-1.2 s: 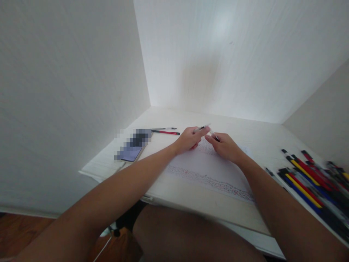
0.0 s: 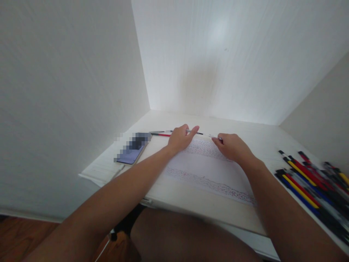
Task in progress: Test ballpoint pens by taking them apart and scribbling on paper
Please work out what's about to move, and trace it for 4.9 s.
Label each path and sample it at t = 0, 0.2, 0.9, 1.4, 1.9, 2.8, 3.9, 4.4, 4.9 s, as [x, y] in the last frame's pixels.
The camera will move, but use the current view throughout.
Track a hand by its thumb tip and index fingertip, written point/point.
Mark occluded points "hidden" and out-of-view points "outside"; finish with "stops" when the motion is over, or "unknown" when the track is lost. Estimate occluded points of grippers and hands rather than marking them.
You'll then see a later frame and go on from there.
clear ballpoint pen: [216, 138] [212, 141] [208, 140] [209, 139] [210, 138] [209, 140] [211, 138] [209, 139] [219, 137]
thin black-tipped pen refill: [195, 132] [202, 138] [202, 137] hidden hidden hidden hidden hidden hidden
left hand: [199, 127]/[187, 136] [201, 131]/[193, 138] [198, 127]/[193, 140] [200, 132]/[197, 132] [201, 132]/[198, 133] [204, 135]/[200, 136] [204, 132]/[203, 135] [204, 129]/[200, 136] [203, 132]/[203, 135]
right hand: [214, 139]/[219, 145] [211, 142]/[216, 147] [211, 143]/[214, 147] [214, 142]/[216, 148] [214, 142]/[217, 149] [212, 144]/[215, 151] [212, 144]/[217, 153] [208, 147]/[217, 153] [219, 133]/[212, 135]

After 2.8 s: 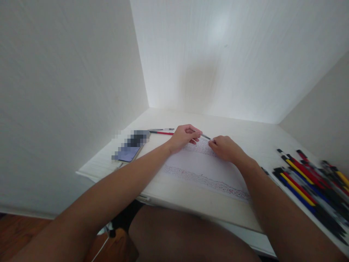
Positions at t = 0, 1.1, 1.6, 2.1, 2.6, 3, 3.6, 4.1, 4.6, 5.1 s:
clear ballpoint pen: [208, 138] [210, 136] [208, 137] [218, 135] [227, 133] [253, 140] [257, 158] stops
left hand: [203, 132]/[199, 134] [203, 130]/[202, 133] [203, 126]/[199, 133] [202, 129]/[202, 133] [208, 150]/[207, 137] [202, 166]/[206, 146] [199, 168]/[203, 148] stops
right hand: [211, 142]/[214, 149] [211, 142]/[216, 151] [207, 145]/[215, 151] [218, 131]/[212, 132] [218, 126]/[212, 131] [231, 139]/[230, 141] [234, 157]/[236, 163] stops

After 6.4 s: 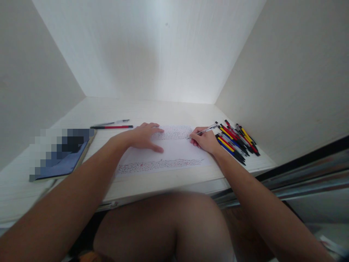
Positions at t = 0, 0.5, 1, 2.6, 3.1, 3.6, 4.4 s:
clear ballpoint pen: [205, 130] [222, 152] [225, 153] [228, 153] [221, 148] [219, 145] [225, 151]
red pen barrel: [115, 127] [115, 127] [115, 127] [115, 127] hidden hidden [154, 114]
left hand: [163, 153]/[163, 132] [163, 151]/[163, 132] [162, 151]/[163, 132] [137, 122]/[141, 116] [130, 130]/[133, 128] unknown
right hand: [191, 134]/[193, 139] [202, 154]/[206, 160] [206, 156]/[209, 162] [245, 170]/[240, 162] [234, 155]/[232, 153] [224, 152]/[224, 151] [153, 115]/[151, 119]

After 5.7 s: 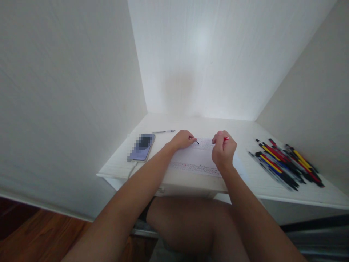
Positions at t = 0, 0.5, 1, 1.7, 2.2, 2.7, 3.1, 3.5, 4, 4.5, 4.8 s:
red pen barrel: [225, 139] [223, 138] [221, 139] [220, 137] [213, 140] [211, 140] [212, 142] [215, 142] [219, 144] stops
black pen grip section: hidden [209, 137] [209, 139] [205, 137] [202, 136] [201, 136] [201, 136] [196, 134] [190, 131] [189, 131] [188, 133]
thin dark ink refill: hidden hidden hidden hidden hidden hidden hidden [205, 138] [202, 137] [205, 149] [205, 149]
left hand: [197, 139]/[195, 141] [206, 135]/[202, 141] [206, 139]/[201, 144] [204, 134]/[198, 142] [200, 133]/[197, 140] [200, 135]/[198, 139] [200, 133]/[194, 140] [195, 128]/[190, 137] [187, 129]/[186, 134] stops
right hand: [220, 131]/[217, 143] [222, 128]/[214, 138] [221, 132]/[218, 139] [218, 129]/[216, 136] [215, 137]/[216, 141] [211, 137]/[212, 143] [211, 139]/[209, 144] [211, 143]/[212, 141] [220, 144]/[219, 141] [226, 140]/[227, 136] [227, 143]/[226, 140]

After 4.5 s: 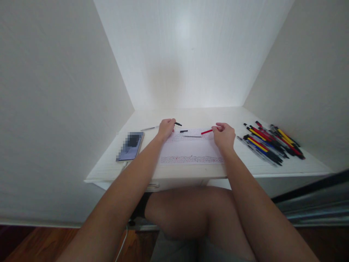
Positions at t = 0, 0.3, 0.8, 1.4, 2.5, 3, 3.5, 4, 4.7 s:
thin dark ink refill: [193, 136] [193, 136] [192, 144] [201, 130] [224, 147] [225, 146] [223, 149] [223, 149] [226, 145]
left hand: [174, 121]/[175, 127] [175, 124]/[175, 128] [178, 128]/[178, 127] [195, 134]/[195, 136] [193, 138]/[192, 140] stops
right hand: [215, 128]/[216, 124] [216, 130]/[215, 128] [199, 143]/[195, 142] [199, 130]/[199, 125] [217, 151]/[217, 153] [216, 152]/[217, 154] [215, 157]/[216, 158] [215, 158]/[215, 159] [217, 152]/[218, 153]

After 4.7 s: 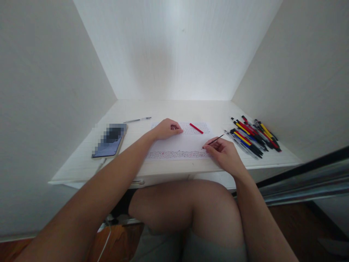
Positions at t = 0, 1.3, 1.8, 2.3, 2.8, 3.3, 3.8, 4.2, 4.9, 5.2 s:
thin dark ink refill: [214, 140] [212, 127] [212, 127] [212, 128] [212, 127] [213, 127] [213, 127] [213, 127] [196, 126] [196, 127]
right hand: [205, 146]/[206, 147] [205, 131]/[206, 133] [206, 132]/[206, 133] [206, 132]/[207, 134] [206, 131]/[207, 134] [207, 131]/[207, 133] [207, 131]/[207, 133] [208, 131]/[207, 134] [188, 127]/[188, 129] [189, 128]/[189, 131]

